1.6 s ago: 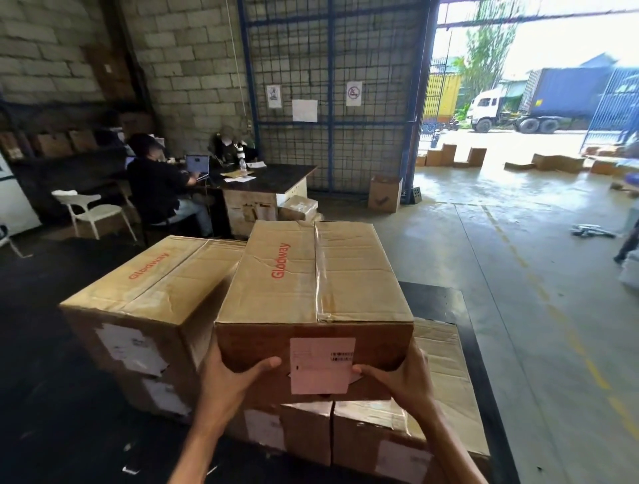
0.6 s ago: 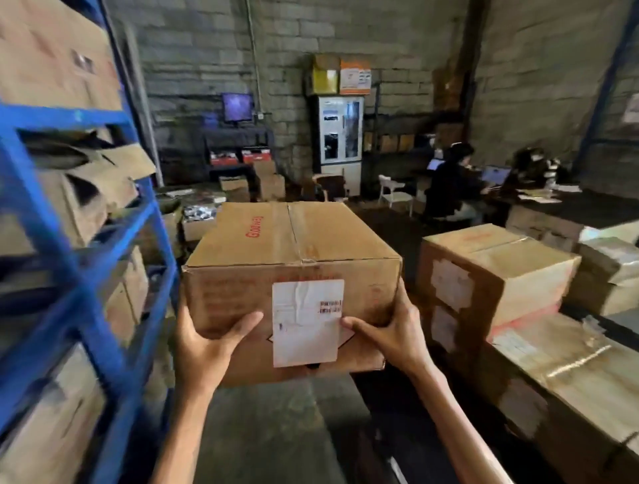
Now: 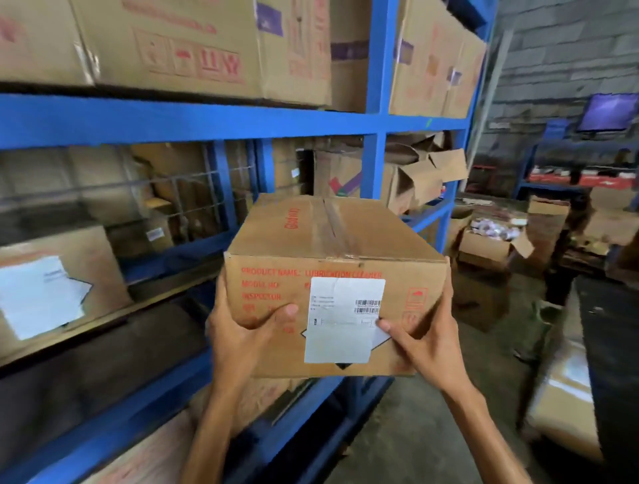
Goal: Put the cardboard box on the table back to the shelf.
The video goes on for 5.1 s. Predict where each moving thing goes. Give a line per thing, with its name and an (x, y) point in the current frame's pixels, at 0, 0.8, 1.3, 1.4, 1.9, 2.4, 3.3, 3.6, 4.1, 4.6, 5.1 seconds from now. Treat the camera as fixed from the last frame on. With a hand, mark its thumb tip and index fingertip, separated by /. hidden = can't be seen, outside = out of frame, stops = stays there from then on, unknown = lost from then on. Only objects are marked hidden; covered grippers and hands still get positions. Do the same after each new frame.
Glodway cardboard box with one white label: (334, 284) (212, 214) (191, 200) (192, 204) (202, 199) (197, 206) (216, 225) stops
left hand: (293, 308)/(236, 261) (194, 247)/(129, 230) (163, 231)/(96, 211) (159, 231)/(92, 219) (163, 239)/(131, 224) (158, 240)/(132, 222) (255, 272)/(241, 252) (360, 283)/(353, 262) outside outside outside
right hand: (378, 324)/(441, 259) (250, 249)/(273, 205) (212, 234)/(226, 198) (208, 239)/(223, 207) (199, 233)/(206, 211) (186, 236)/(191, 213) (282, 267)/(285, 254) (389, 284)/(395, 272) outside unknown

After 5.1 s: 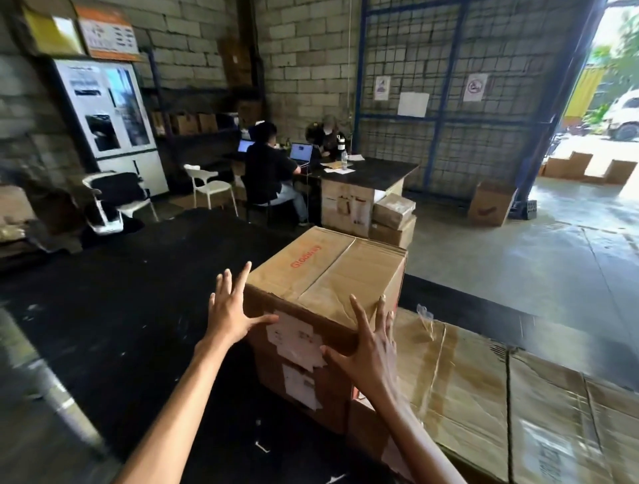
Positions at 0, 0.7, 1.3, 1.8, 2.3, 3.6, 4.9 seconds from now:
Glodway cardboard box with overlapping labels: (324, 294) (350, 314) (333, 325) (125, 429) hidden hidden hidden
left hand: (282, 312)/(245, 263) (317, 341)/(269, 288) (311, 329)/(243, 263) outside unknown
right hand: (322, 345)/(354, 294) (389, 355)/(427, 300) (370, 335)/(437, 267) (182, 428)/(252, 288) unknown

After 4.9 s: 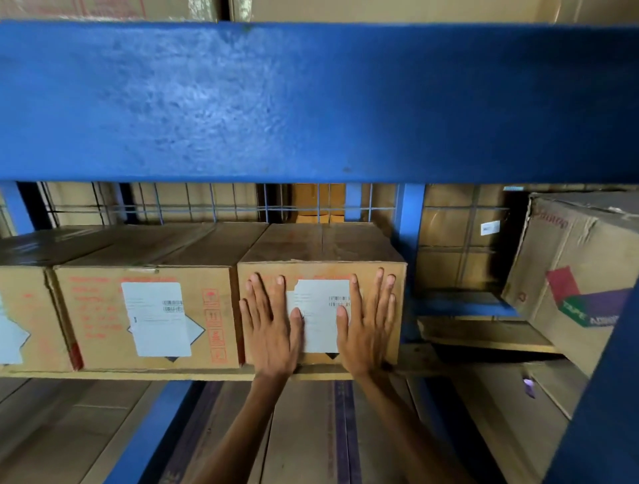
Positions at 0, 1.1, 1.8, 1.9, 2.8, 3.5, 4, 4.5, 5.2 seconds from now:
Glodway cardboard box with overlapping labels: (321, 294) (300, 306) stops
left hand: (294, 307)/(270, 276) (303, 399)/(307, 355) unknown
right hand: (343, 304)/(361, 274) (345, 422)/(361, 387) unknown

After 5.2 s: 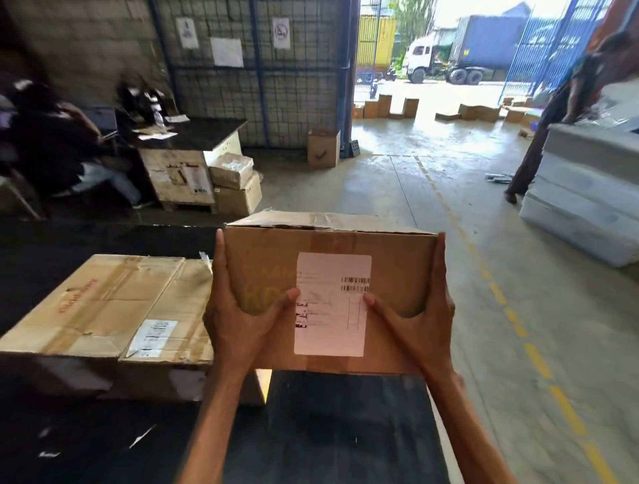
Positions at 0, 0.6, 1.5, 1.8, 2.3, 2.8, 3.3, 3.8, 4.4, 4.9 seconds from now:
cardboard box with yellow print and handwritten label: (332, 294) outside hidden hidden hidden hidden hidden hidden hidden hidden
left hand: (305, 290)/(216, 231) outside unknown
right hand: (365, 293)/(445, 234) (62, 366)/(164, 216) unknown

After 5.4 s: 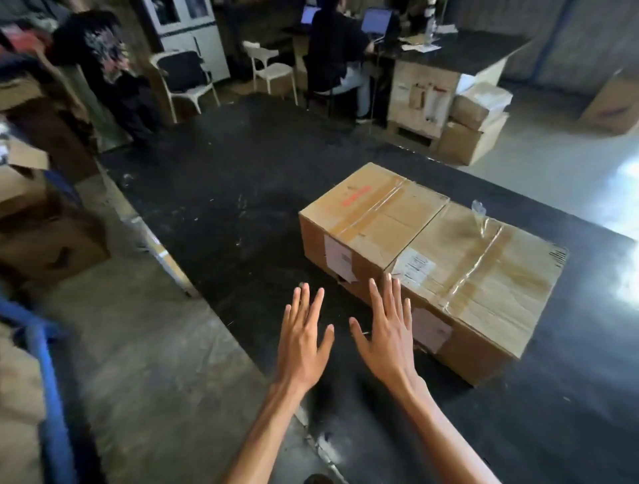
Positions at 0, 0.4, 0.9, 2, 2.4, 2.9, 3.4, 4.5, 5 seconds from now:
cardboard box with yellow print and loose tape: (474, 289) (474, 289) (474, 289) (473, 291) (502, 279) (513, 199) (327, 176) hidden hidden
left hand: (329, 323)/(317, 289) (412, 313)/(414, 272) (419, 324)/(430, 271) (416, 328)/(410, 299) (479, 280)/(438, 227) (485, 212)/(420, 138) (292, 232)/(183, 171) unknown
right hand: (354, 317)/(376, 280) (445, 326)/(483, 295) (465, 343)/(510, 309) (476, 355)/(502, 351) (551, 300)/outside (601, 213)/outside (376, 208)/(471, 123) unknown

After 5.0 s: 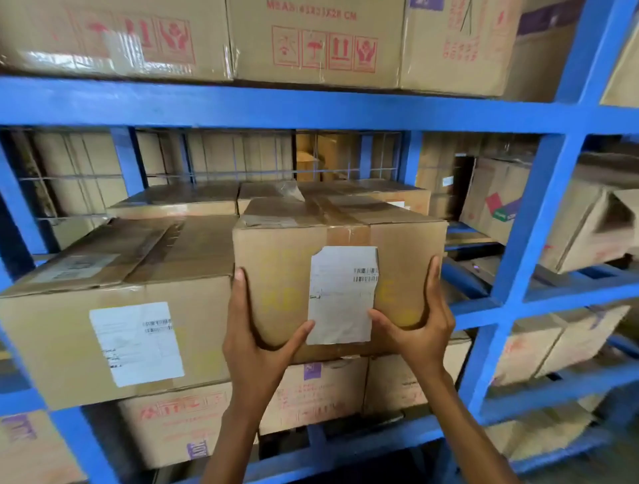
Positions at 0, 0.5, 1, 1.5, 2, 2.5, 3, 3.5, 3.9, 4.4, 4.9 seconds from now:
cardboard box with yellow print and loose tape: (339, 279) (317, 265) (314, 278) (315, 279) (316, 277) (314, 274) (305, 281) hidden hidden hidden hidden
left hand: (311, 324)/(239, 269) (301, 304)/(233, 277) (307, 332)/(251, 317) (311, 334)/(269, 312) (302, 318)/(280, 291) (302, 316)/(283, 291) (353, 417)/(340, 377) outside unknown
right hand: (373, 307)/(434, 257) (352, 296)/(396, 255) (351, 326)/(390, 284) (362, 307)/(395, 278) (346, 299)/(363, 269) (345, 297)/(360, 267) (390, 421)/(399, 393) outside unknown

